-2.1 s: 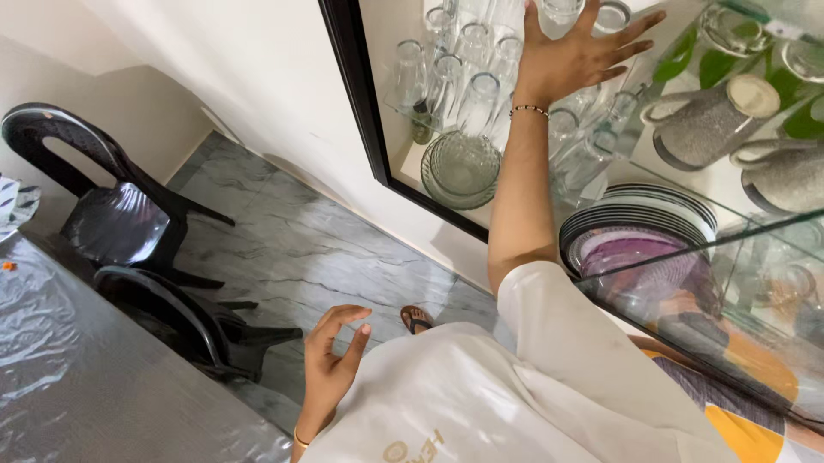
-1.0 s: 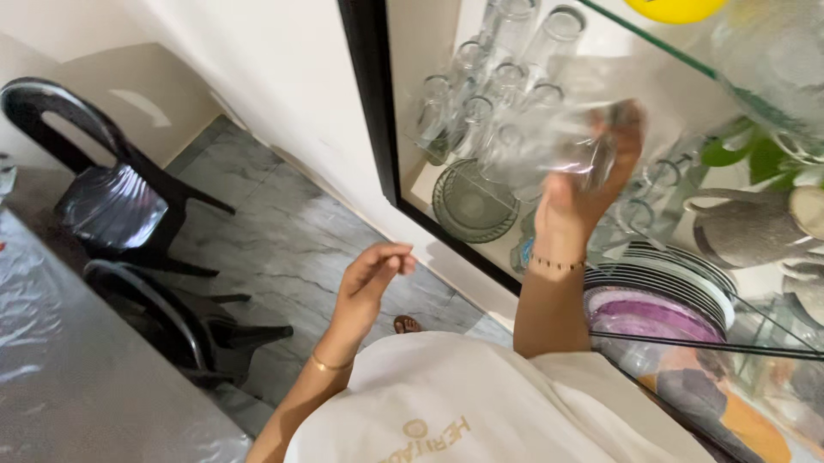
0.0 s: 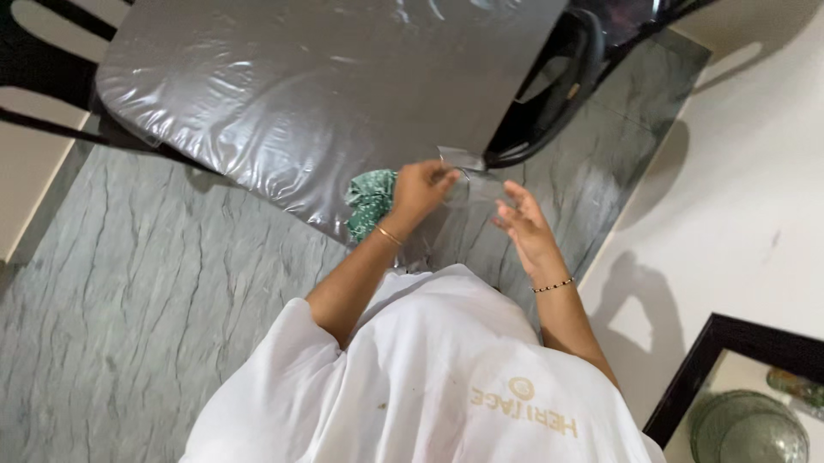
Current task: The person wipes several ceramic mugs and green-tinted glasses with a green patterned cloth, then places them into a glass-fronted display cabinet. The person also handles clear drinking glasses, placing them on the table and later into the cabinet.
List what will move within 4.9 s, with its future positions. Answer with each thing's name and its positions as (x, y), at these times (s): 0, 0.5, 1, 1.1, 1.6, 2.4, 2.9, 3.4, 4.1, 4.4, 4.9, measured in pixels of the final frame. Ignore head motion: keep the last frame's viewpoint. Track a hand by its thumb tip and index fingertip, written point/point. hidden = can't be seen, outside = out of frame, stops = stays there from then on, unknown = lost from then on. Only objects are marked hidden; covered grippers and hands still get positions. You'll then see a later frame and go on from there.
clear drinking glass: (474, 192) (360, 122) (360, 113) (356, 115) (299, 64) stops
clear drinking glass: (463, 165) (353, 104) (352, 92) (347, 95) (304, 56) stops
tall clear drinking glass: hidden hidden hidden hidden hidden hidden outside (694, 328) (416, 151) (326, 105) (274, 82)
tall clear drinking glass: hidden hidden hidden hidden hidden hidden outside (723, 267) (404, 120) (311, 86) (262, 54)
left hand: (457, 176)/(453, 173) (351, 103)/(351, 106) (350, 97)/(352, 99) (347, 95)/(348, 94) (487, 195)/(497, 160) (568, 294)/(599, 271) (585, 295)/(610, 277) (628, 282)/(651, 254) (388, 152)/(393, 143) (297, 105)/(301, 100) (264, 66)/(265, 68)
right hand: (507, 208)/(509, 186) (480, 194)/(473, 190) (488, 184)/(480, 183) (491, 182)/(482, 181) (648, 220)/(660, 217) outside outside (678, 368)/(762, 313) (404, 164)/(440, 106) (372, 112)/(405, 88) (372, 109)/(388, 97)

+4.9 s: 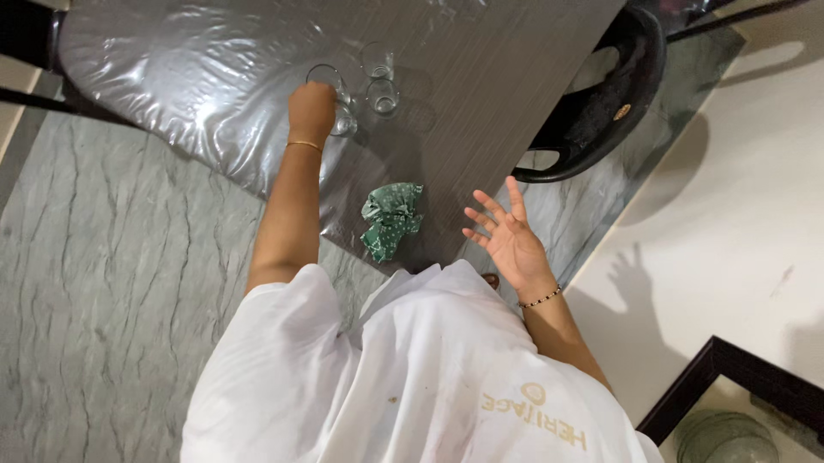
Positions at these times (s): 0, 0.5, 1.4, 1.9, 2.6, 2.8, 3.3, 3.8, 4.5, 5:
clear drinking glass: (381, 93) (381, 93) (386, 77) (365, 62) (392, 149) stops
clear drinking glass: (377, 62) (377, 62) (373, 40) (340, 21) (370, 111) stops
tall clear drinking glass: (339, 116) (348, 106) (342, 81) (339, 66) (364, 152) stops
tall clear drinking glass: (327, 84) (334, 66) (340, 43) (308, 42) (342, 112) stops
left hand: (329, 98)/(330, 100) (334, 82)/(338, 82) (364, 70)/(369, 72) (340, 57)/(349, 54) (546, 245)/(557, 227) (583, 305)/(598, 291) (652, 424)/(674, 413) outside outside outside
right hand: (510, 216)/(509, 177) (508, 214)/(487, 187) (511, 223)/(489, 197) (523, 235)/(492, 210) (623, 270)/(591, 239) (645, 304)/(642, 285) outside outside outside outside

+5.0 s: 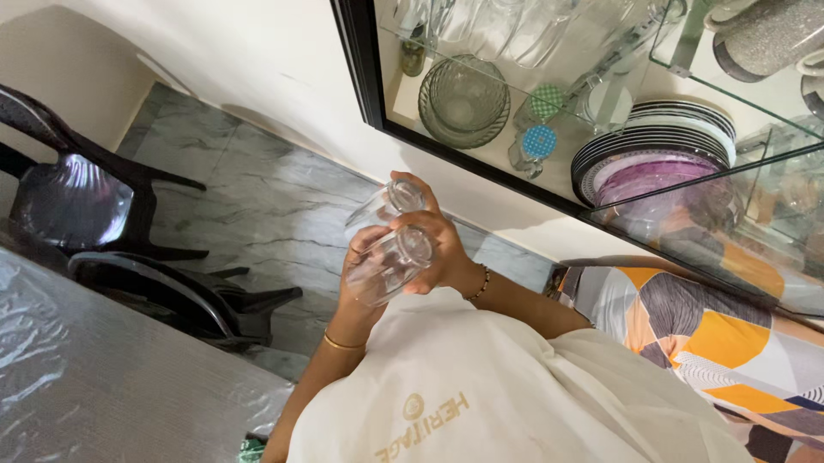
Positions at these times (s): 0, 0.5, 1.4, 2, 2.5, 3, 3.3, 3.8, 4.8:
small clear glass tumbler: (386, 210) (282, 286) outside outside stops
small clear glass tumbler: (390, 265) (310, 322) (241, 372) (225, 386) outside outside outside stops
left hand: (379, 253)/(384, 234) (300, 302)/(303, 285) outside (214, 427)/(183, 424) (194, 412)/(187, 403) outside (167, 458)/outside (269, 320)/(245, 313) (337, 294)/(325, 273)
right hand: (408, 294)/(391, 223) (357, 326)/(324, 270) (271, 329)/(267, 335) (259, 329)/(260, 346) (257, 348)/(257, 357) (301, 307)/(298, 319) (334, 265)/(329, 269) (522, 84)/(561, 55) (346, 225)/(316, 222)

